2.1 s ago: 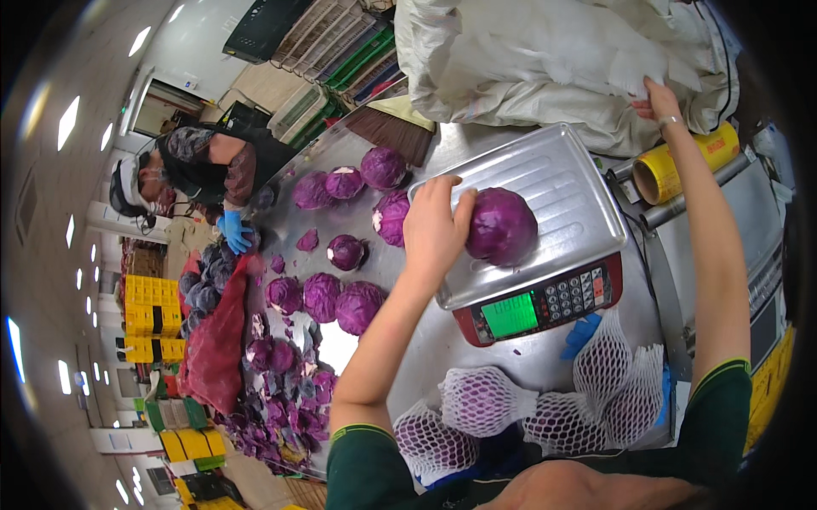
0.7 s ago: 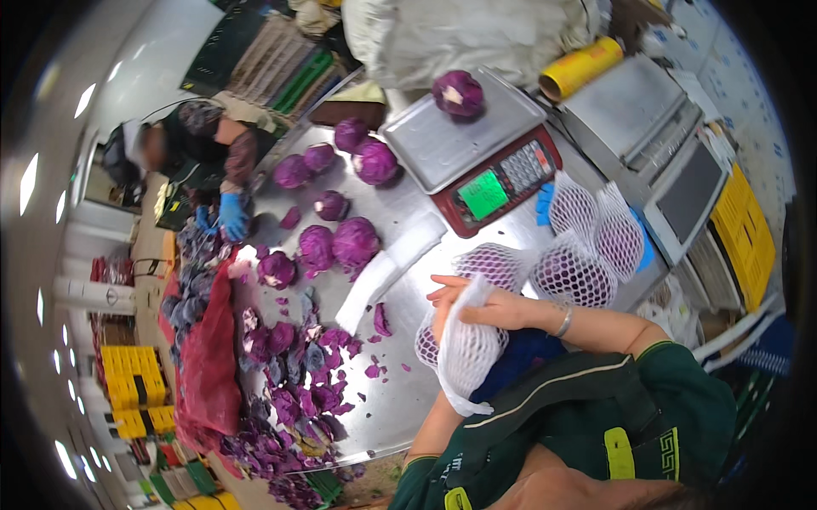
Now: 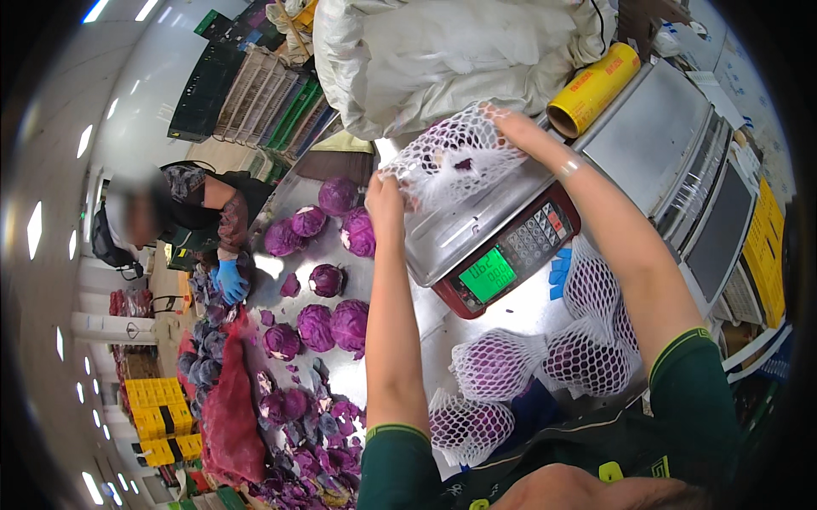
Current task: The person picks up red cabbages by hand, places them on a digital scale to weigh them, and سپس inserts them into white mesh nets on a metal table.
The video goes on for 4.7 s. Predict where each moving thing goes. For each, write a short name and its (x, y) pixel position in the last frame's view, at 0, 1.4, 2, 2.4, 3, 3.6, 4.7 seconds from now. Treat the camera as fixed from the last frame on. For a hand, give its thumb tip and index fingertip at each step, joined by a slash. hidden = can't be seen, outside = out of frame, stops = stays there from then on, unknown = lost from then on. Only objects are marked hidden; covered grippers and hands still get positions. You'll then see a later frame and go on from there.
red cabbage: (453, 150) hidden (539, 317) stops
red cabbage: (351, 325) (462, 307) (468, 193) (468, 193) (468, 193) (466, 189) (611, 333)
red cabbage: (317, 328) (317, 328) (317, 328) (317, 328) (317, 328) (317, 328) (342, 290)
white foam mesh net: (449, 161) hidden (538, 316) stops
white foam mesh net: (371, 371) (371, 371) (399, 375) (474, 408) (463, 348) (470, 206) (609, 332)
left hand: (405, 174)/(419, 183) (391, 343)/(391, 317) (379, 372)/(381, 357) (433, 398)/(424, 378) (455, 367)/(461, 341) (417, 225)/(439, 230) (348, 267)/(326, 270)
right hand: (493, 122)/(491, 128) (470, 289)/(438, 293) (462, 323)/(440, 242) (502, 396)/(477, 383) (543, 321)/(506, 312) (488, 168)/(478, 181) (402, 315)/(397, 290)

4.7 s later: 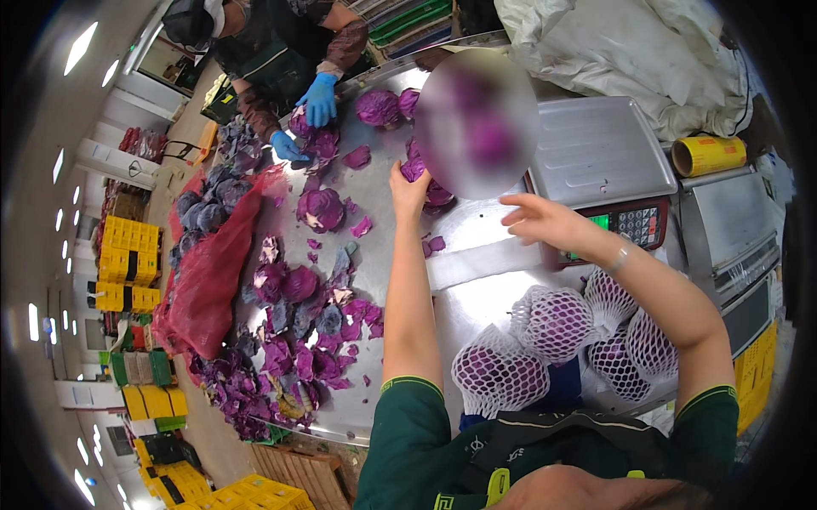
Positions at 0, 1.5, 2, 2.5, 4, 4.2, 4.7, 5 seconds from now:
red cabbage: (428, 181) (652, 186) (652, 186) (652, 186) (615, 231) (538, 246) (473, 275) (473, 268)
white foam mesh net: (483, 263) (522, 333) (444, 394) (398, 379) (618, 233) (543, 241) (481, 274) (477, 265)
white foam mesh net: hidden (589, 246) (600, 251) (544, 263) stops
left hand: (429, 165)/(397, 160) (480, 324)/(483, 326) (469, 334)/(483, 323) (420, 352)/(448, 345) (559, 191)/(568, 209) (478, 239)/(472, 244) (324, 199)/(288, 199) (288, 218)/(311, 205)
right hand: (514, 227)/(504, 203) (546, 346)/(535, 307) (547, 319)/(543, 282) (537, 281)/(540, 252) (613, 238)/(606, 214) (554, 245)/(537, 240) (527, 265)/(523, 245) (489, 273)/(481, 237)

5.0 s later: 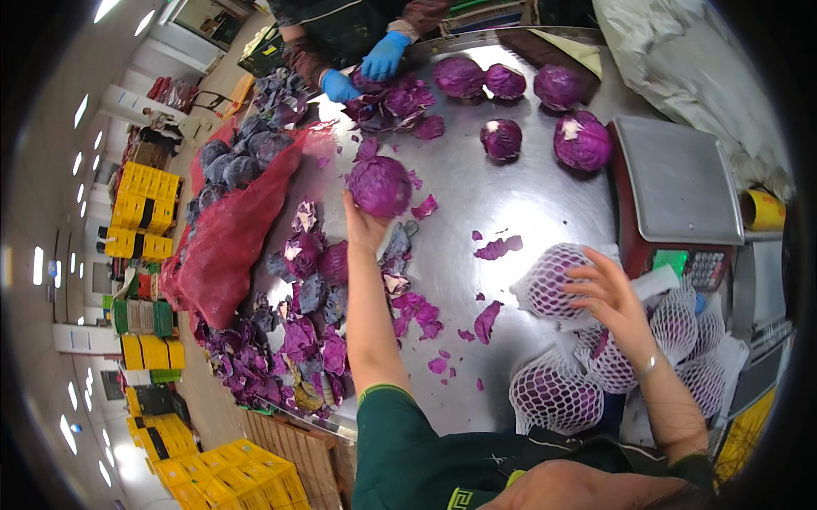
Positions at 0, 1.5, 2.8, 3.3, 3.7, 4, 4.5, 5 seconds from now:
red cabbage: (379, 186) (743, 230) (707, 322) (606, 342) (513, 341) (493, 350) (491, 343) (489, 336)
red cabbage: (303, 252) (303, 252) (303, 252) (303, 252) (303, 252) (309, 250) (497, 304) (674, 178)
white foam mesh net: (651, 283) (584, 446) (707, 335) (612, 341) (514, 350) (491, 352) (489, 344) (487, 337)
left hand: (342, 190)/(368, 178) (627, 356)/(639, 342) (694, 276)/(689, 313) (550, 358)/(564, 357) (396, 266)/(376, 257) (319, 250)/(283, 251) (427, 300)/(474, 264) (596, 290)/(591, 273)
right hand: (595, 296)/(584, 253) (644, 413)/(639, 378) (684, 314)/(666, 298) (640, 312)/(610, 301) (548, 303)/(529, 310) (536, 350)/(524, 329) (513, 365)/(548, 266) (664, 207)/(671, 147)

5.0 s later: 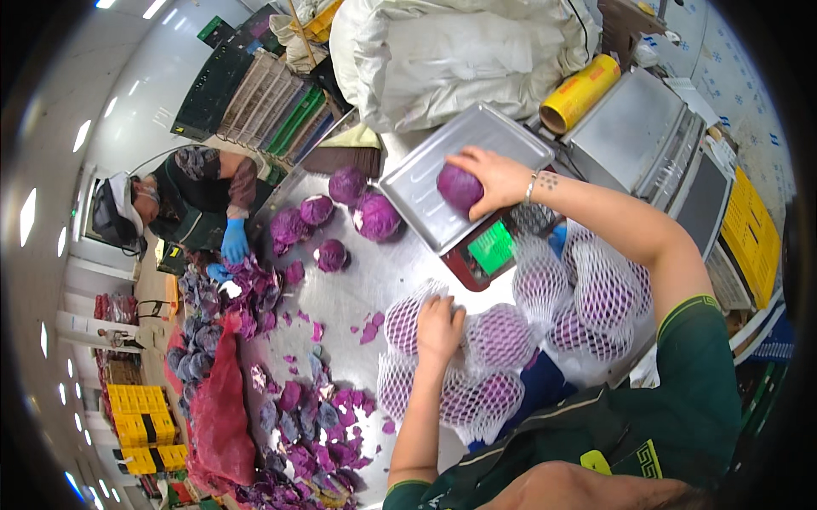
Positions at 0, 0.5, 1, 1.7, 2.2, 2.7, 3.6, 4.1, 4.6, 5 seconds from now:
red cabbage: (463, 184) (471, 188) (471, 188) (471, 188) (471, 188) (471, 188) (528, 254) (563, 292) (555, 369) (555, 369)
white foam mesh net: hidden hidden (489, 70) (436, 404) (376, 428) (443, 386) (538, 251) (561, 291) (555, 369) (555, 369)
white foam mesh net: hidden hidden hidden (477, 331) (479, 391) (495, 382) stops
left hand: (467, 310)/(457, 299) (406, 320)/(403, 308) (421, 309)/(409, 292) (413, 405)/(412, 402) (346, 392)/(356, 372) (435, 365)/(440, 350) (457, 249)/(476, 269) (490, 327)/(497, 325) (336, 217)/(317, 186) (335, 221)/(305, 198)
right hand: (474, 211)/(454, 158) (480, 61)/(485, 60) (504, 77)/(495, 67) (474, 372)/(460, 357) (439, 392)/(434, 342) (476, 356)/(454, 349) (536, 247)/(526, 254) (563, 273)/(552, 276) (556, 293)/(535, 277) (472, 279)/(444, 254)

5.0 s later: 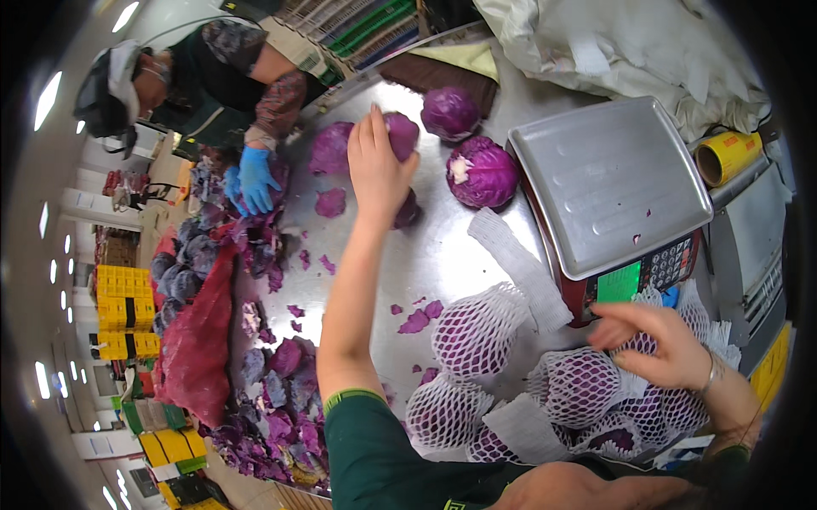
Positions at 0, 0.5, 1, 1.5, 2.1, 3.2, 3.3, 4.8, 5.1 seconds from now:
small red cabbage: (394, 136) (592, 290) (606, 279) (652, 200) (641, 207) (647, 200) stops
small dark red cabbage: (405, 208) (405, 208) (405, 208) (405, 208) (458, 195) (599, 201) stops
white foam mesh net: (520, 269) (520, 269) (520, 269) (520, 269) (520, 269) (545, 284) (543, 284) outside (567, 493)
left hand: (410, 156)/(379, 111) (405, 207)/(348, 179) (593, 329)/(607, 311) (384, 253)/(376, 226) (427, 170)/(452, 165) (503, 255)/(506, 246) (505, 264)/(510, 253) (560, 460)/(566, 455) (524, 427)/(545, 396)
right hand: (620, 358)/(597, 302) (655, 272)/(565, 258) (639, 305)/(595, 226) (649, 249)/(657, 157) (643, 245)/(644, 169) (706, 315)/(717, 236) (696, 339)/(705, 271) (594, 495)/(585, 462) (613, 458)/(600, 432)

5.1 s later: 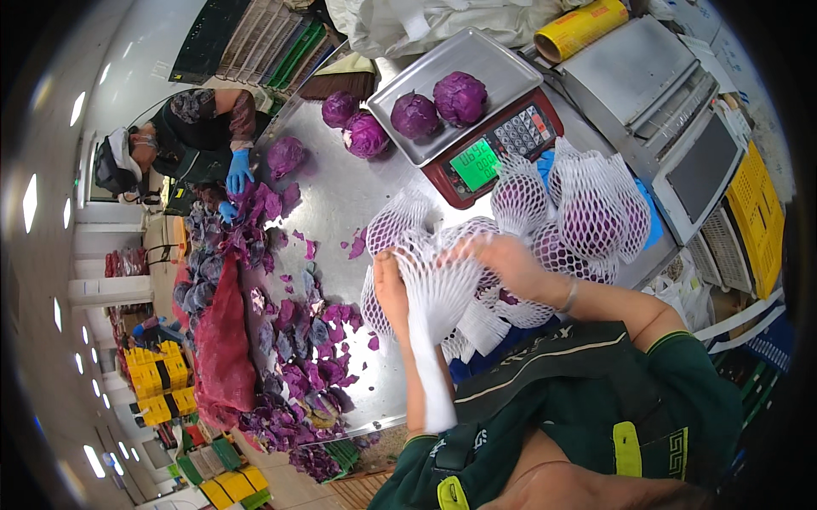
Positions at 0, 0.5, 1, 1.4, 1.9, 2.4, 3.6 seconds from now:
small red cabbage: (460, 98) (460, 98) (553, 243) (488, 299) (437, 321) stops
small dark red cabbage: (415, 116) (415, 116) (472, 278) (420, 288) hidden hidden hidden
red cabbage: (365, 134) (365, 134) (365, 134) (365, 134) (365, 134) (347, 151) (412, 104)
white foam mesh net: (434, 300) (471, 150) (514, 264) (459, 300) (423, 315) stops
white foam mesh net: (483, 326) (483, 326) hidden hidden hidden hidden (459, 334)
left hand: (396, 264)/(408, 242) (414, 171)/(419, 177) (435, 261)/(455, 251) (435, 324)/(401, 288) (368, 194)/(341, 181) (322, 155)/(344, 144) (394, 290)/(391, 275)
right hand: (473, 268)/(455, 253) (502, 87)/(497, 78) (522, 150)/(474, 177) (446, 273)/(436, 258) (439, 272)/(456, 265) (447, 307)/(414, 285) (453, 345)/(442, 343)

